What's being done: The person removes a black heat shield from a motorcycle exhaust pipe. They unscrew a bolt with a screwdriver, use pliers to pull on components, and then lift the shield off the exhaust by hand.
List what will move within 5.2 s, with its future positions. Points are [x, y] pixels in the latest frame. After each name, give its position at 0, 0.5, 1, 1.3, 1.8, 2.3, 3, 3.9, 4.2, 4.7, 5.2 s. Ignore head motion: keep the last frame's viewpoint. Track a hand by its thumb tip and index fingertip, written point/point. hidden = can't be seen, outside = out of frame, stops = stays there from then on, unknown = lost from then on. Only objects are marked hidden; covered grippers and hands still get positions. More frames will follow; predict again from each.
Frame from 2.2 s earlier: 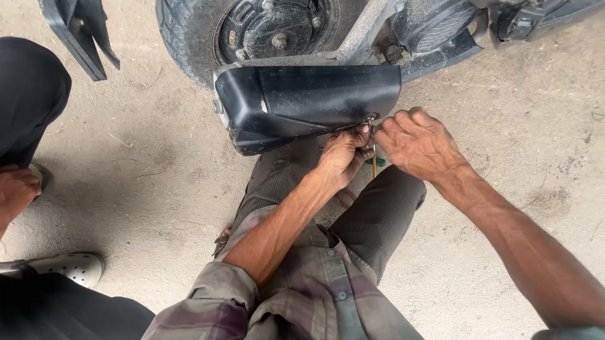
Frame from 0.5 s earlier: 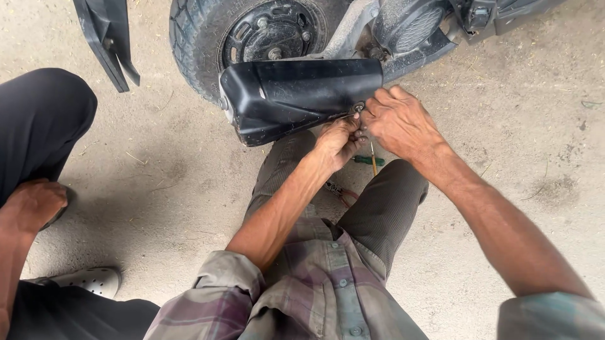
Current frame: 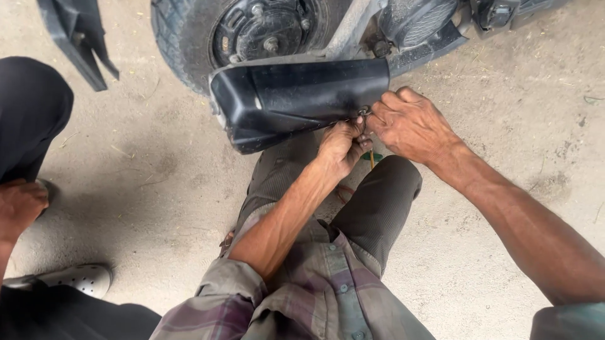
metal L-shaped hex key: [365, 124] [366, 123] [363, 121] [362, 117] [363, 116] [370, 117] [357, 114] [367, 124] [353, 116] [359, 127] [351, 114]
left hand: [362, 120]/[360, 124] [361, 116]/[364, 116] [356, 114]/[363, 119] [358, 112]/[363, 117] [360, 111]/[363, 115] [362, 118]/[366, 116] [353, 116]/[359, 115] [361, 117]/[364, 117] [347, 106]/[350, 113] [322, 139]/[301, 108] [301, 90]/[272, 45]
right hand: [382, 124]/[382, 121] [369, 127]/[365, 129] [381, 128]/[372, 124] [383, 127]/[373, 116] [380, 119]/[376, 116] [361, 130]/[359, 121] [375, 118]/[371, 111] [371, 125]/[368, 123] [365, 127]/[362, 118] [366, 129]/[365, 129] [343, 120]/[339, 115]

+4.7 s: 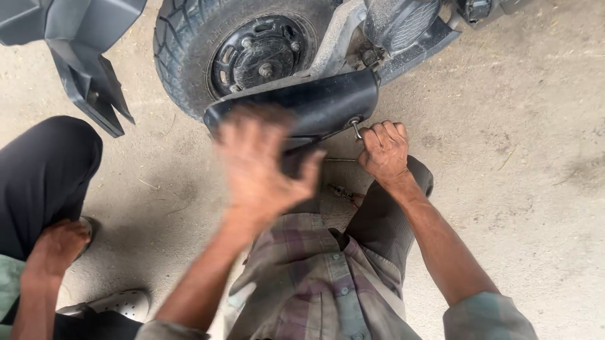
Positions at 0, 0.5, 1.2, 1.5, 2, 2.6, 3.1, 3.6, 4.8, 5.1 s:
metal L-shaped hex key: [358, 135] [351, 122] [368, 140] [370, 138] [366, 137] [363, 137] [365, 143] [347, 138] [353, 127] [361, 123]
left hand: [311, 155]/[284, 129] [285, 112]/[252, 75] [355, 162]/[344, 151] [367, 133]/[370, 126] [362, 130]/[367, 125] [358, 137]/[362, 127] [361, 131]/[364, 131] [345, 138]/[341, 135] [350, 122]/[354, 115] [361, 113]/[365, 108]
right hand: [365, 136]/[364, 136] [344, 130]/[339, 125] [375, 157]/[378, 149] [374, 157]/[380, 153] [367, 157]/[372, 148] [365, 151]/[378, 158] [381, 150]/[379, 149] [356, 143]/[361, 132] [355, 137]/[363, 134] [359, 136]/[366, 134]

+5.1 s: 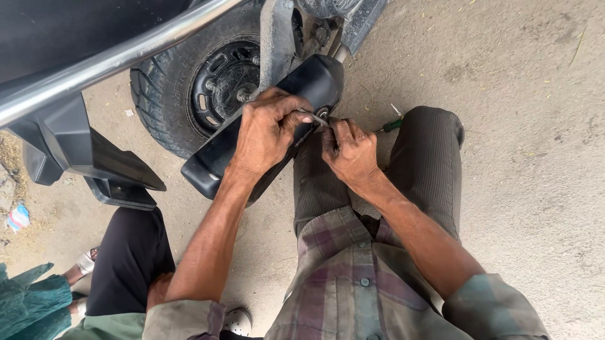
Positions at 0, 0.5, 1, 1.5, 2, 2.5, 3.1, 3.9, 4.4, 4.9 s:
metal L-shaped hex key: [318, 119] [345, 103] [351, 109] [339, 123] [334, 121] [332, 116] [345, 134] [331, 114] [340, 115] [345, 116]
left hand: [305, 113]/[308, 106] [350, 101]/[351, 83] [319, 127]/[333, 127] [332, 120]/[339, 127] [240, 155]/[199, 141] [237, 152]/[199, 141] [257, 169]/[243, 171] [330, 116]/[342, 117] [340, 113]/[344, 114] [332, 111]/[330, 116]
right hand: [329, 128]/[333, 124] [323, 129]/[326, 128] [332, 131]/[345, 135] [358, 126]/[343, 114] [331, 122]/[344, 117] [329, 115]/[346, 116] [339, 135]/[330, 125] [345, 111]/[343, 108] [354, 118]/[348, 113] [362, 114]/[348, 112]

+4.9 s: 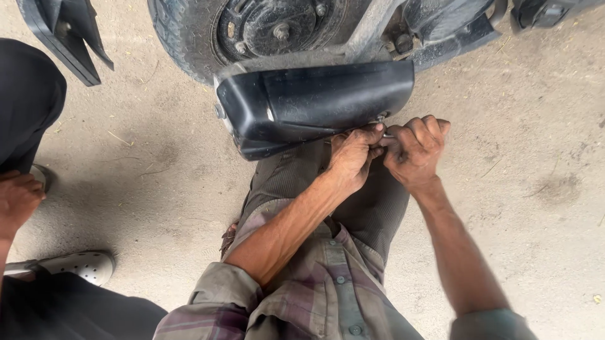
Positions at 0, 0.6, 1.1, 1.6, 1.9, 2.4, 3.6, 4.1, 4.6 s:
left hand: [382, 126]/[378, 129] [377, 136]/[384, 132] [377, 129]/[381, 131] [371, 130]/[383, 135] [378, 137]/[383, 135] [375, 138]/[381, 136] [374, 131]/[376, 130] [372, 129]/[378, 130] [376, 120]/[380, 128]
right hand: [396, 142]/[390, 134] [389, 146]/[387, 141] [403, 150]/[396, 138] [388, 143]/[397, 139] [402, 154]/[401, 144] [393, 145]/[406, 144] [379, 142]/[376, 147] [390, 147]/[385, 136] [393, 148]/[391, 133]

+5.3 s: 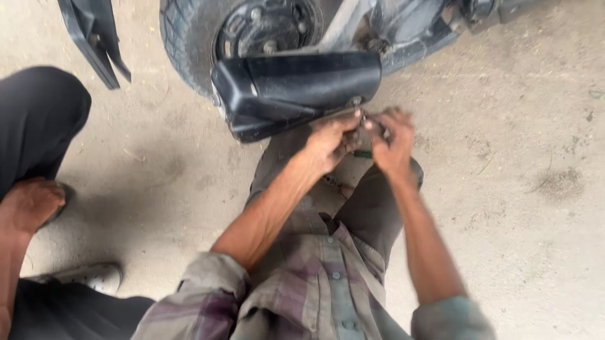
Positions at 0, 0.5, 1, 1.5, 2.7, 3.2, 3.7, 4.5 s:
metal L-shaped hex key: [366, 120] [358, 113] [363, 117] [366, 118] [361, 119] [356, 119] [352, 114] [357, 120]
left hand: [356, 117]/[361, 116] [352, 112]/[358, 115] [359, 111]/[359, 115] [365, 108]/[361, 114] [357, 111]/[353, 119] [352, 110]/[356, 113] [352, 120]/[354, 121] [353, 117]/[356, 119]
right hand: [363, 125]/[363, 123] [369, 127]/[370, 113] [370, 127]/[369, 116] [361, 127]/[359, 135] [358, 126]/[355, 136] [371, 123]/[367, 112] [362, 126]/[369, 120] [366, 123]/[366, 117]

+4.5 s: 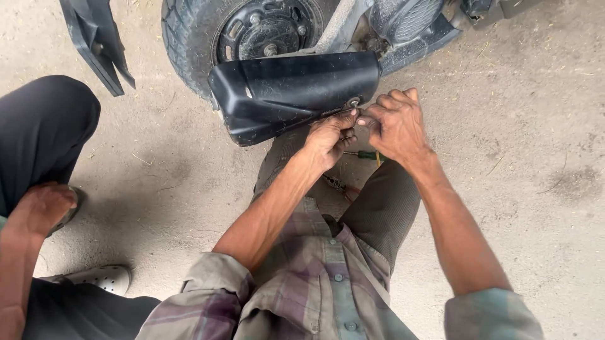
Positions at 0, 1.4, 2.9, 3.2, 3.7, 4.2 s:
right hand: [368, 118]/[368, 112] [373, 128]/[370, 112] [367, 129]/[369, 112] [368, 133]/[368, 118] [361, 128]/[364, 126] [368, 124]/[364, 116]

